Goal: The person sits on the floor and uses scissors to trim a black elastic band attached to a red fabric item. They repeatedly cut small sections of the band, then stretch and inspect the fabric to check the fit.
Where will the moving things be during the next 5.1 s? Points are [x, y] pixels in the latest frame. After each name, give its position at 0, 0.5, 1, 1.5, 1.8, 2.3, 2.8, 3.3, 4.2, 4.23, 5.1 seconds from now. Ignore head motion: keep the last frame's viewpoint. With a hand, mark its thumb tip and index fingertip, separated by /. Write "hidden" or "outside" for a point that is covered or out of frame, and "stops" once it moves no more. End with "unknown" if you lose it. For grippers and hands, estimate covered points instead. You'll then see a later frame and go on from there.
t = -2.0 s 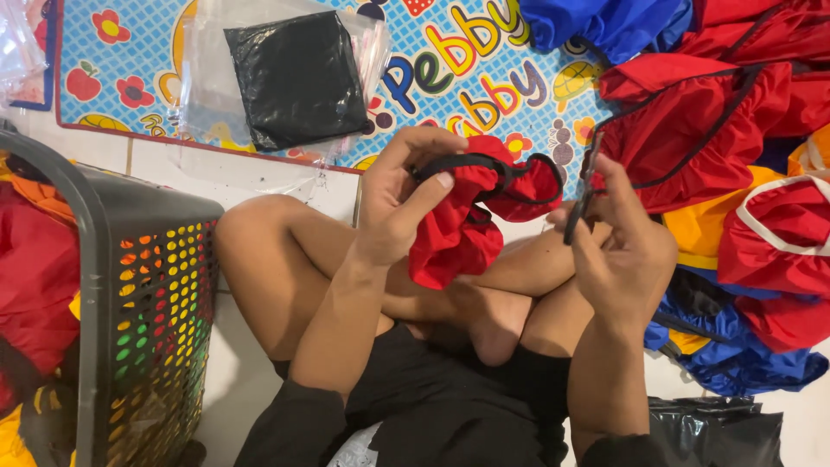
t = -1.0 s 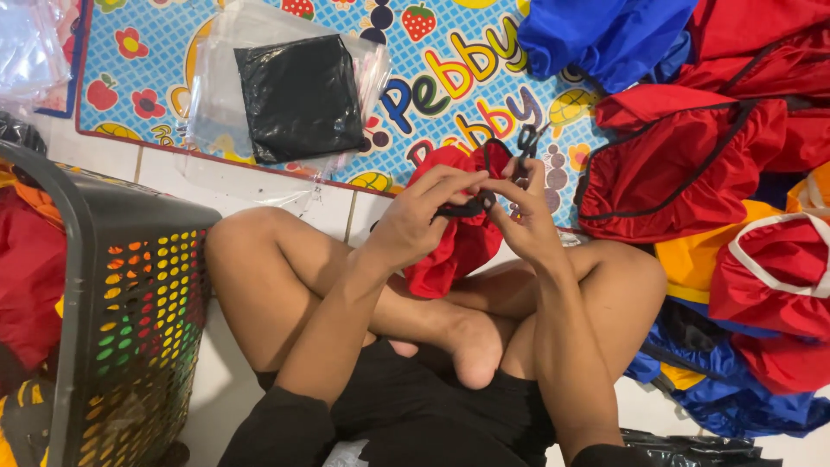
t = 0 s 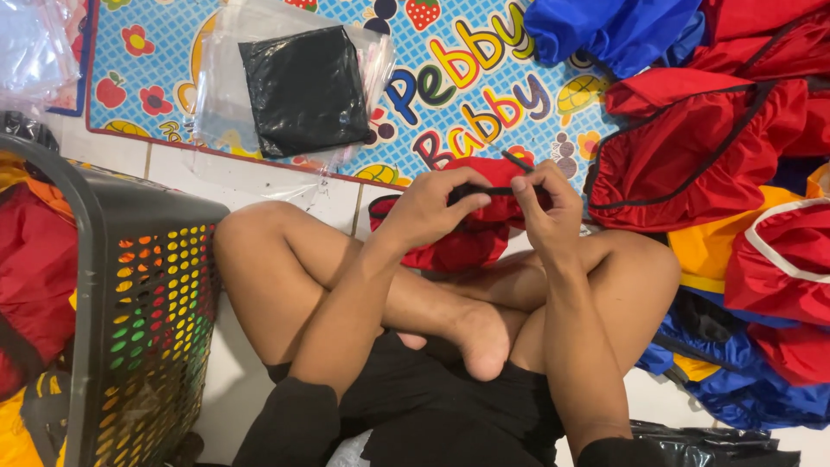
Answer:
red fabric cover with black elastic trim: [467, 221] [478, 218] [467, 215] [471, 209] [467, 205] [468, 216] [465, 219] [461, 208] [456, 225] [456, 226] [469, 194]
small black-handled scissors: [519, 163] [569, 158] [547, 179] [597, 153] [607, 150] [543, 167] [532, 157] [587, 139] [521, 154] [520, 153] [587, 143]
left hand: [488, 201]/[496, 186] [448, 206]/[476, 186] [450, 186]/[459, 177] [406, 184]/[398, 204] [389, 177]/[385, 197] [431, 188]/[429, 196] [467, 176]/[464, 193] [435, 174]/[422, 197] [479, 190]/[480, 176] [479, 190]/[479, 179] [425, 158]/[419, 169]
right hand: [515, 177]/[520, 193] [585, 163]/[589, 204] [551, 196]/[556, 209] [618, 193]/[612, 199] [628, 191]/[620, 205] [554, 191]/[553, 211] [519, 196]/[518, 189] [594, 177]/[585, 195] [516, 190]/[513, 200] [515, 190]/[513, 198] [615, 177]/[605, 200]

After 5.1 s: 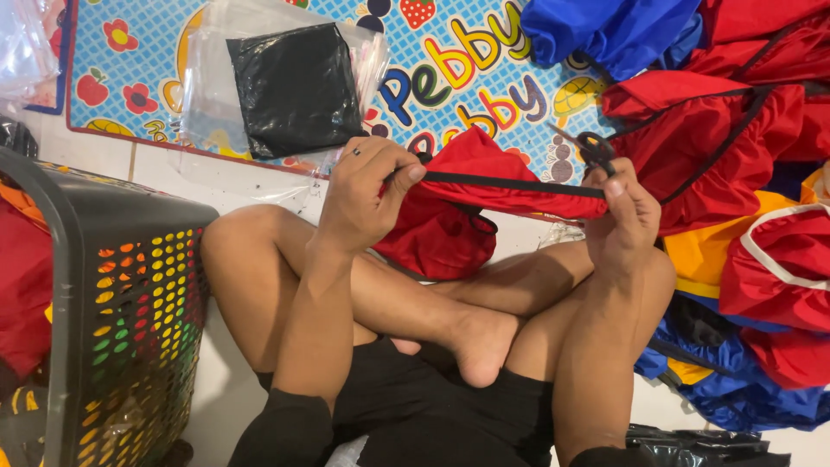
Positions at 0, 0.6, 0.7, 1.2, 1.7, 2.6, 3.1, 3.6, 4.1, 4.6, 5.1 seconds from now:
red fabric cover with black elastic trim: [467, 201] [463, 217] [452, 212] [446, 204] [455, 210] [471, 208] [470, 219] [469, 226] [480, 215] stops
small black-handled scissors: [587, 149] [519, 169] [509, 173] [584, 154] [532, 151] [536, 158] [493, 166] [516, 185] [566, 173] [566, 176] [564, 180]
left hand: [423, 165]/[417, 176] [463, 191]/[457, 176] [492, 218]/[484, 190] [440, 159]/[443, 171] [420, 154]/[426, 166] [423, 173]/[424, 168] [486, 209]/[475, 190] [420, 188]/[433, 168] [389, 182]/[368, 178] [371, 174]/[343, 184] [377, 171]/[349, 183]
right hand: [615, 185]/[604, 207] [536, 198]/[524, 209] [521, 202]/[512, 211] [507, 183]/[528, 184] [542, 179]/[538, 198] [558, 194]/[553, 211] [489, 210]/[478, 201] [547, 196]/[543, 212] [603, 204]/[592, 224] [597, 208]/[588, 227] [590, 205]/[584, 227]

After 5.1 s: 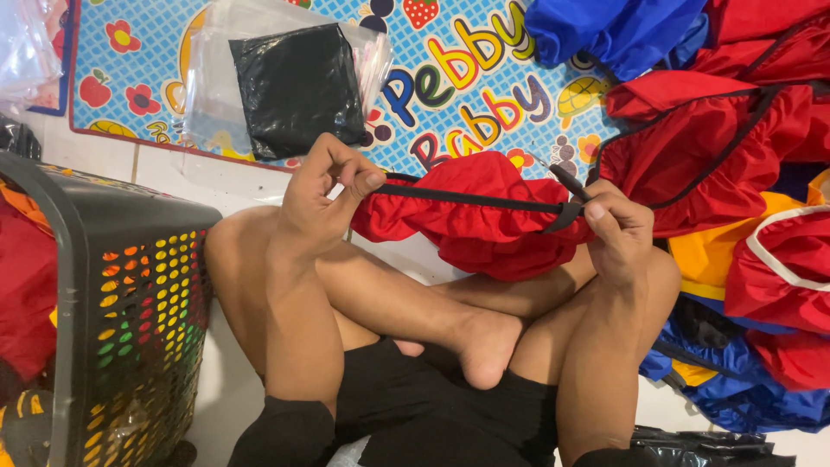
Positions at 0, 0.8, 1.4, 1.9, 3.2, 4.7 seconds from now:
red fabric cover with black elastic trim: [482, 215] [480, 210] [474, 238] [490, 234] [479, 218] [468, 220]
small black-handled scissors: [567, 180] [515, 173] [507, 189] [532, 176] [541, 182] [502, 206]
left hand: [380, 172]/[351, 184] [487, 204]/[490, 173] [460, 215]/[440, 242] [492, 221]/[502, 219] [489, 208]/[490, 201] [497, 220]/[495, 211]
right hand: [593, 205]/[587, 227] [519, 200]/[514, 194] [517, 212]/[518, 226] [532, 216]/[522, 217] [519, 218]/[514, 220] [511, 227]/[502, 242]

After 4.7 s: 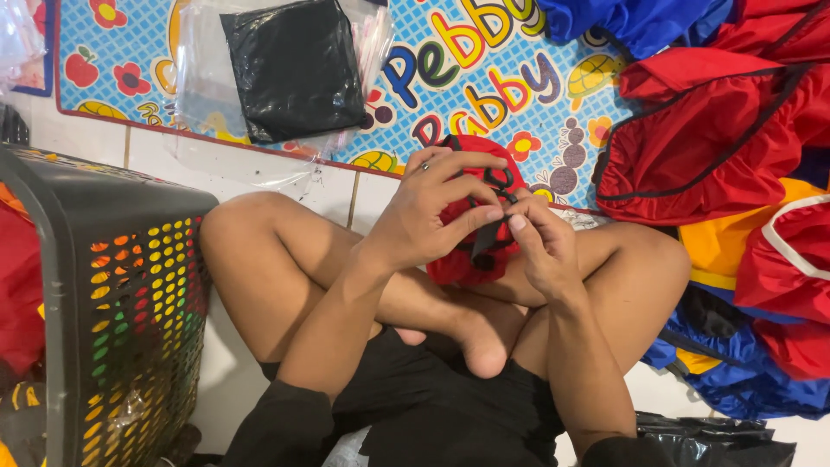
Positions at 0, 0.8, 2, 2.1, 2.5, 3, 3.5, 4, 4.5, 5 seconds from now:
red fabric cover with black elastic trim: [473, 210] [444, 264] [393, 267] [391, 267] [395, 259] [405, 293] [394, 274] [402, 280] [397, 270] [382, 226]
small black-handled scissors: [508, 195] [532, 218] [535, 283] [544, 270] [526, 320] [522, 308] [517, 291] [521, 286] [539, 270] [530, 290]
left hand: [504, 212]/[501, 202] [491, 285]/[495, 280] [458, 266]/[450, 248] [457, 269]/[446, 250] [451, 283]/[444, 267] [454, 274]/[458, 259] [452, 264]/[456, 250] [455, 257]/[461, 245] [460, 252]/[460, 239] [467, 252]/[448, 245]
right hand: [518, 217]/[507, 232] [522, 277]/[520, 253] [562, 298]/[545, 281] [523, 303]/[544, 270] [487, 356]/[547, 263] [527, 336]/[523, 290] [525, 310]/[517, 276] [528, 298]/[515, 275] [543, 282]/[541, 252] [524, 319]/[560, 257]

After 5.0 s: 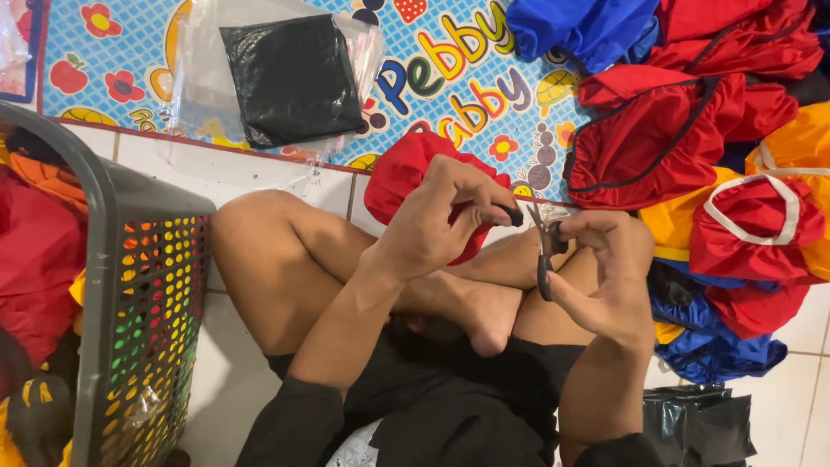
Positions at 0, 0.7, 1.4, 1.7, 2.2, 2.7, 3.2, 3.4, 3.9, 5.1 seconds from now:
red fabric cover with black elastic trim: [425, 188] [411, 199] [442, 209] [440, 212] [478, 214] [490, 174] [487, 223] [481, 203] [469, 206] [470, 193]
small black-handled scissors: [545, 246] [559, 264] [573, 201] [555, 165] [569, 167] [636, 146] [540, 156] [547, 164] [524, 170] [568, 179]
left hand: [501, 205]/[486, 199] [503, 227]/[472, 229] [477, 177]/[451, 157] [484, 207]/[482, 170] [479, 172]/[493, 170] [402, 168]/[444, 139] [522, 215]/[543, 192] [512, 208]/[535, 187] [490, 163]/[484, 152] [504, 226]/[518, 150]
right hand: [541, 273]/[568, 215] [559, 291]/[574, 240] [576, 214]/[595, 177] [546, 210]/[534, 181] [551, 197]/[559, 198] [605, 205]/[616, 190] [539, 193]/[550, 173] [548, 192]/[555, 175] [516, 207]/[514, 198] [530, 236]/[564, 224]

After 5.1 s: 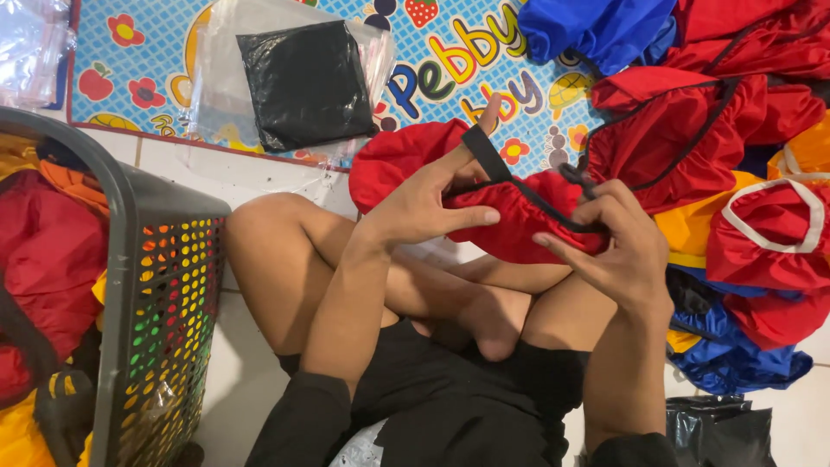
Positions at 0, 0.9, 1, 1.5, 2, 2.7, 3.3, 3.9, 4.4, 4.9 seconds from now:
red fabric cover with black elastic trim: [477, 192] [390, 124] [427, 133] [419, 189] [405, 196] [388, 158] [466, 130] [499, 129] [476, 99] [435, 121]
small black-handled scissors: [578, 179] [576, 159] [561, 147] [541, 122] [365, 85] [282, 43] stops
left hand: [510, 225]/[525, 149] [389, 133]/[433, 105] [383, 135]/[426, 100] [449, 172]/[434, 205] [462, 211]/[461, 207] [434, 132]/[441, 191] [460, 196]/[440, 223] [446, 162]/[407, 177] [384, 107]/[389, 98] [346, 114]/[390, 77]
right hand: [537, 236]/[573, 224] [587, 166]/[595, 162] [573, 145]/[579, 142] [568, 116]/[571, 113] [363, 67]/[371, 64] [464, 184]/[450, 163] [497, 144]/[524, 83] [565, 105]/[541, 122] [578, 116]/[563, 117] [532, 123]/[514, 138]

